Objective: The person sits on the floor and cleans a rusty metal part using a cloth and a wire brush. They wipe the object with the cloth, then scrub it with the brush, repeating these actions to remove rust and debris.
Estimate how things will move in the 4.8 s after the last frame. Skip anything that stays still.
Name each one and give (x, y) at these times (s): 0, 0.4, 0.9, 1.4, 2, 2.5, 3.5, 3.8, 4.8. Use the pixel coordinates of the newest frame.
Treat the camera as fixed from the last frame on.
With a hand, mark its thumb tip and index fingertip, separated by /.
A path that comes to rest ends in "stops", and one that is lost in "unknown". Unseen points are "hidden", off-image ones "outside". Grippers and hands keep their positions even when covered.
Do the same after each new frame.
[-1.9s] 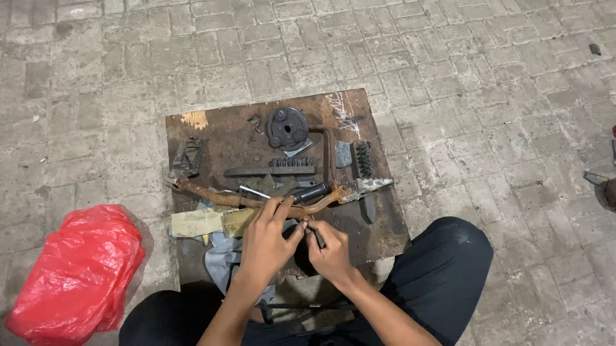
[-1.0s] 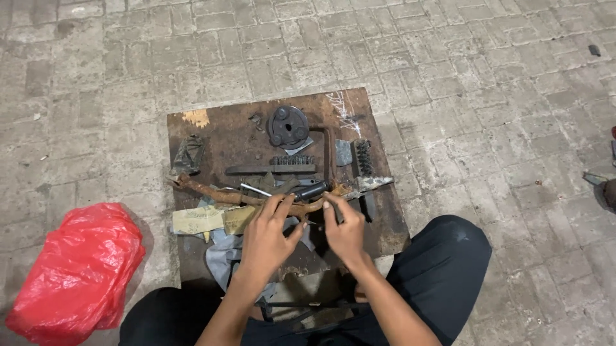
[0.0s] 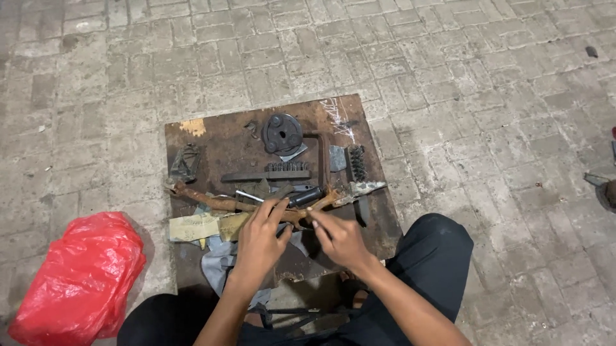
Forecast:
right hand: (315, 221)/(307, 212) (310, 222)/(304, 212) (310, 222)/(304, 213) (313, 218)/(306, 212) (310, 219)/(303, 212) (309, 218)/(303, 209) (307, 222)/(304, 205) (308, 225)/(304, 205) (313, 213)/(307, 199)

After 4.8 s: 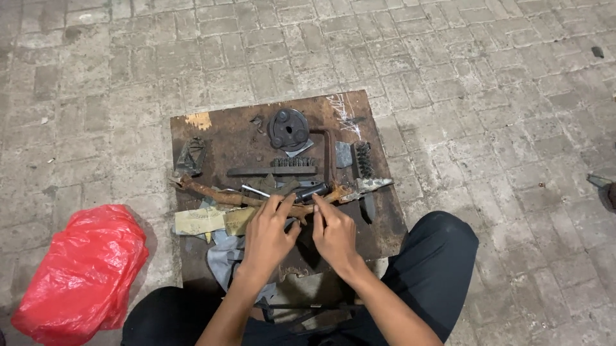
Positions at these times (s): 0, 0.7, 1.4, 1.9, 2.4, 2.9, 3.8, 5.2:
small dark scraping tool: (320, 211) (331, 216) (316, 222) (326, 221) (332, 216) (345, 205) (335, 204) (336, 195)
right hand: (318, 209)/(313, 195) (332, 214)/(322, 204) (313, 218)/(304, 208) (327, 230)/(320, 202) (333, 223)/(324, 198) (347, 205)/(339, 191) (336, 209)/(330, 194) (340, 196)/(333, 185)

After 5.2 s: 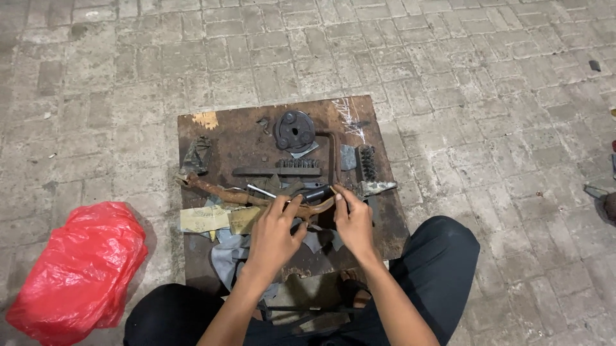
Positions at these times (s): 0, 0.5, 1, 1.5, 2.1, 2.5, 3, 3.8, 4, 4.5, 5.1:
small dark scraping tool: (338, 196) (317, 219) (315, 214) (315, 212) (314, 212) (316, 238) (325, 215) (320, 220) (318, 211) (318, 215) (314, 210)
right hand: (343, 197)/(335, 187) (318, 220)/(314, 207) (322, 217)/(315, 200) (323, 216)/(316, 200) (322, 217)/(316, 203) (324, 248)/(316, 229) (328, 224)/(323, 201) (321, 221)/(316, 206) (317, 211)/(313, 196) (320, 220)/(312, 203) (316, 211)/(310, 198)

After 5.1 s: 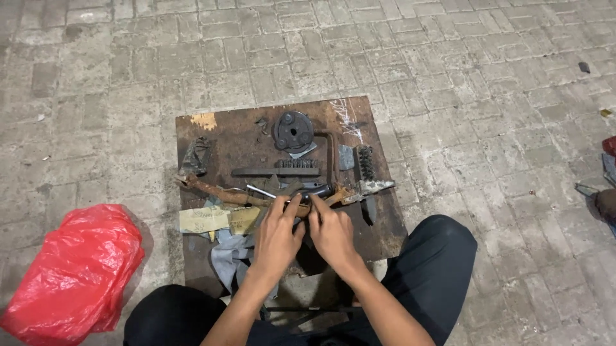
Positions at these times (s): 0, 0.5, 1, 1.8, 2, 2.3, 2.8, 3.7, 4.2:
small dark scraping tool: (314, 210) (324, 219) (312, 220) (309, 220) (309, 216) (309, 212) (312, 223) stops
left hand: (300, 225)/(298, 198) (298, 226)/(296, 195) (290, 225)/(298, 197) (287, 222)/(295, 197) (288, 220)/(296, 196) (290, 218)/(295, 197) (288, 217)/(294, 197) (296, 215)/(300, 198) (294, 215)/(300, 199)
right hand: (316, 211)/(309, 197) (325, 225)/(322, 206) (314, 224)/(314, 204) (311, 230)/(316, 206) (310, 225)/(316, 201) (310, 217)/(315, 198) (315, 232)/(314, 207) (317, 224)/(314, 207) (316, 223)/(313, 207)

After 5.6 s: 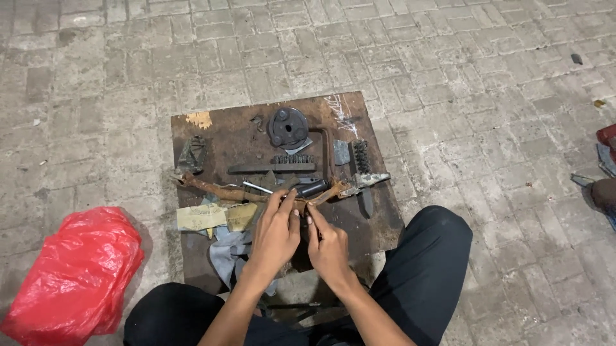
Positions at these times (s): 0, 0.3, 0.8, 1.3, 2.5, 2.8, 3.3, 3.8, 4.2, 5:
small dark scraping tool: (311, 217) (314, 218) (327, 205) (318, 209) (309, 216) (306, 218) (310, 209) (310, 207) (310, 204) (323, 210)
right hand: (313, 223)/(310, 204) (316, 226)/(310, 203) (329, 207)/(328, 189) (321, 211)/(318, 194) (311, 234)/(314, 199) (305, 235)/(312, 202) (310, 223)/(313, 189) (311, 211)/(307, 180) (310, 213)/(311, 183) (329, 218)/(320, 197)

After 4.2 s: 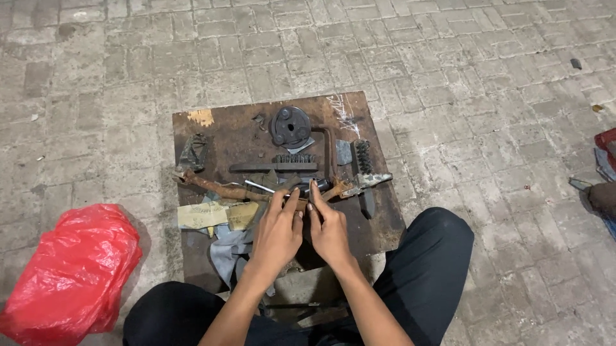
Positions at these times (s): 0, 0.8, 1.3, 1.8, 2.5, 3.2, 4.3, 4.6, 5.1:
small dark scraping tool: (313, 202) (325, 208) (315, 215) (315, 217) (319, 226) (338, 217) (342, 214) stops
grey cloth: (230, 250) (230, 250) (230, 250) (230, 250) (230, 250) (229, 256) (248, 247) stops
left hand: (297, 215)/(297, 193) (299, 217)/(297, 193) (300, 218)/(298, 196) (301, 218)/(297, 195) (299, 219)/(297, 197) (290, 243)/(281, 230) (310, 209)/(302, 208) (311, 225)/(305, 225) (308, 202)/(302, 204)
right hand: (313, 211)/(314, 180) (331, 216)/(322, 195) (314, 213)/(310, 201) (313, 214)/(309, 206) (315, 221)/(310, 216) (335, 213)/(326, 210) (338, 212)/(331, 208) stops

